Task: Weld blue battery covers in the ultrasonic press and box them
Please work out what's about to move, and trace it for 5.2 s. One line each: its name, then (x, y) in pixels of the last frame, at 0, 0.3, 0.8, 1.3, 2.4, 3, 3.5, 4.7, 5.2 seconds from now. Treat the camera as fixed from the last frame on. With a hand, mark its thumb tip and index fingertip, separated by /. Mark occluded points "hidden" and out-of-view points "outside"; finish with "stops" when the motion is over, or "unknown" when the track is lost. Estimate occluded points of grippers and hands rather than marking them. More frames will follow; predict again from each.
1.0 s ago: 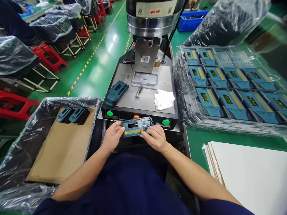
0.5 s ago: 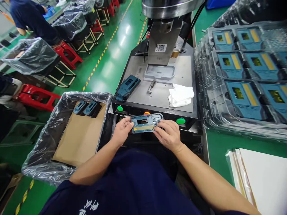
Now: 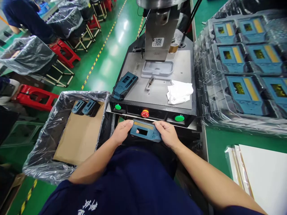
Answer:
blue battery cover with yellow strip: (146, 131) (146, 131) (145, 132) (142, 135) (207, 84) outside outside outside outside
left hand: (134, 121)/(137, 126) (134, 121)/(136, 126) (134, 121)/(136, 125) (140, 131)/(137, 133) (138, 131)/(134, 126) (136, 135)/(131, 123) (136, 134)/(133, 123) unknown
right hand: (155, 123)/(151, 126) (155, 122)/(151, 125) (154, 122)/(151, 127) (147, 132)/(148, 130) (208, 105)/(238, 73) (286, 32)/outside (270, 28)/outside outside outside

